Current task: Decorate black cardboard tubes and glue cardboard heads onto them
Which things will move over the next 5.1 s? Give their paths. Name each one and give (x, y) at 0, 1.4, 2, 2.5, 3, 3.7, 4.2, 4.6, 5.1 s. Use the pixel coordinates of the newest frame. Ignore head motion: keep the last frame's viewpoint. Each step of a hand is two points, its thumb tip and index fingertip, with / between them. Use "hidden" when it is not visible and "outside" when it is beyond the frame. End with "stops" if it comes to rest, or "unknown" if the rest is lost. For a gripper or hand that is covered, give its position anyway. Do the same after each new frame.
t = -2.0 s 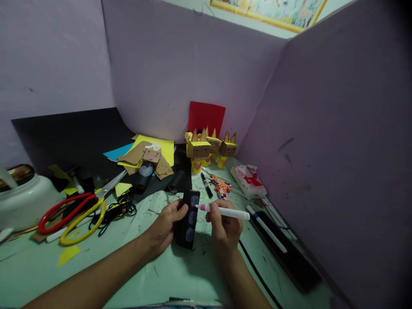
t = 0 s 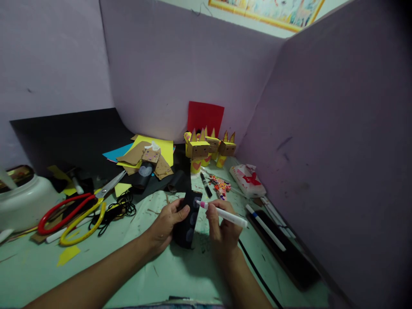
black cardboard tube with pale spots: (189, 220) (183, 209) (181, 204) (181, 204) (178, 203) (181, 203) stops
white marker with pink tip: (223, 214) (232, 207) (224, 205) (200, 211) (208, 210) (219, 208) (216, 216) stops
left hand: (195, 207)/(196, 201) (181, 197)/(187, 198) (180, 193)/(184, 193) (178, 191)/(183, 196) (175, 192)/(183, 194) (182, 195)/(185, 193) (186, 196)/(186, 192) stops
right hand: (211, 208)/(208, 210) (223, 199)/(217, 202) (213, 200)/(209, 204) (203, 206)/(199, 217) unknown

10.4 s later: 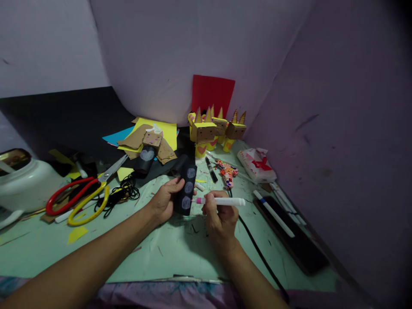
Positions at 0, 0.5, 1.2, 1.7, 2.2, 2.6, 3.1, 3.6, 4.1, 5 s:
black cardboard tube with pale spots: (186, 190) (187, 191) (182, 186) (184, 190) (191, 196) (192, 197) (192, 198) (192, 199) (192, 197) (190, 195)
white marker with pink tip: (220, 201) (220, 201) (237, 193) (236, 194) (234, 199) (231, 198) (229, 197) (226, 199) stops
left hand: (186, 181)/(191, 180) (190, 183)/(192, 180) (180, 179)/(188, 177) (183, 180)/(188, 176) (194, 188)/(196, 183) (194, 189)/(196, 184) (195, 189)/(197, 183) (195, 189)/(196, 182) (195, 188)/(195, 181) (192, 185)/(194, 179)
right hand: (209, 196)/(204, 201) (208, 196)/(205, 200) (228, 182)/(225, 179) (225, 186)/(220, 181) (221, 191)/(214, 194) (218, 192)/(211, 195) (217, 191)/(210, 194) (212, 193)/(208, 193) (209, 195)/(205, 196) (211, 192)/(205, 198)

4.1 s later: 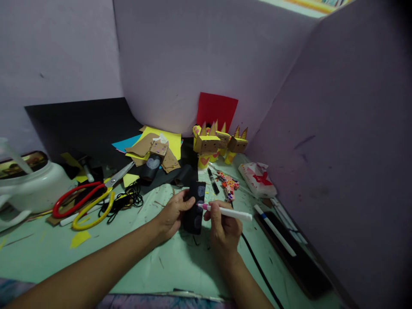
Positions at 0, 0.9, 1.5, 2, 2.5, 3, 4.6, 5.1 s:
black cardboard tube with pale spots: (196, 208) (193, 205) (193, 205) (194, 207) (193, 206) (194, 207) (189, 203) (189, 202)
white marker with pink tip: (227, 211) (227, 210) (230, 208) (232, 208) (240, 209) (227, 211) (231, 209) hidden
left hand: (199, 198)/(199, 191) (197, 195)/(198, 190) (194, 196)/(197, 193) (195, 197)/(198, 194) (194, 196)/(197, 195) (196, 197)/(199, 193) (189, 189)/(193, 187) (176, 150)/(182, 151)
right hand: (213, 206)/(209, 207) (215, 203)/(208, 209) (219, 200)/(211, 208) (221, 201)/(214, 205) (228, 201)/(220, 202) (217, 204)/(209, 209) (219, 206)/(221, 202) unknown

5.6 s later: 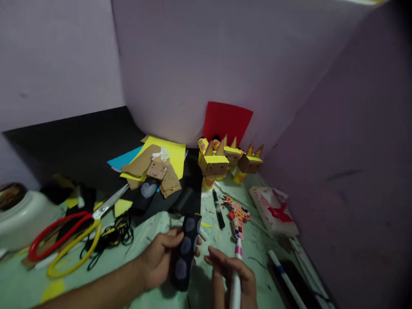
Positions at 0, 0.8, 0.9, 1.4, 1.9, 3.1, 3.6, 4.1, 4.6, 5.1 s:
black cardboard tube with pale spots: (185, 251) (186, 271) (187, 272) (199, 232) (180, 220) (191, 228) (188, 234) (185, 241) (181, 224) (194, 240)
white marker with pink tip: hidden (228, 241) (225, 242) (242, 236) (233, 245) (193, 257) stops
left hand: (187, 235)/(192, 233) (190, 251)/(201, 233) (191, 252)/(202, 234) (192, 250)/(190, 218) (164, 233)/(169, 217) (164, 218)/(176, 209) (158, 239)/(171, 221) (168, 239)/(174, 240) (166, 230)/(166, 233) (180, 249)/(184, 257)

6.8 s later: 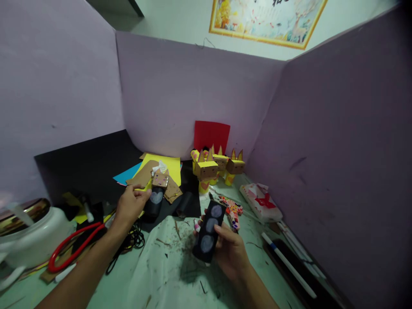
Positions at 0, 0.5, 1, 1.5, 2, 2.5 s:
black cardboard tube with pale spots: (209, 231) (156, 191) (119, 179) (124, 180) (163, 196) (179, 217)
black tube figure with heart and cardboard head: (156, 193) (157, 188) (158, 184) (165, 187) (234, 226) hidden
left hand: (152, 191)/(144, 187) (162, 202)/(159, 188) (130, 183)/(121, 178) (134, 184)/(124, 177) (166, 205)/(159, 190) (176, 229)/(176, 208)
right hand: (214, 227)/(209, 215) (176, 193)/(178, 186) (138, 182)/(167, 168) (159, 179)/(177, 171) (245, 210)/(240, 201) unknown

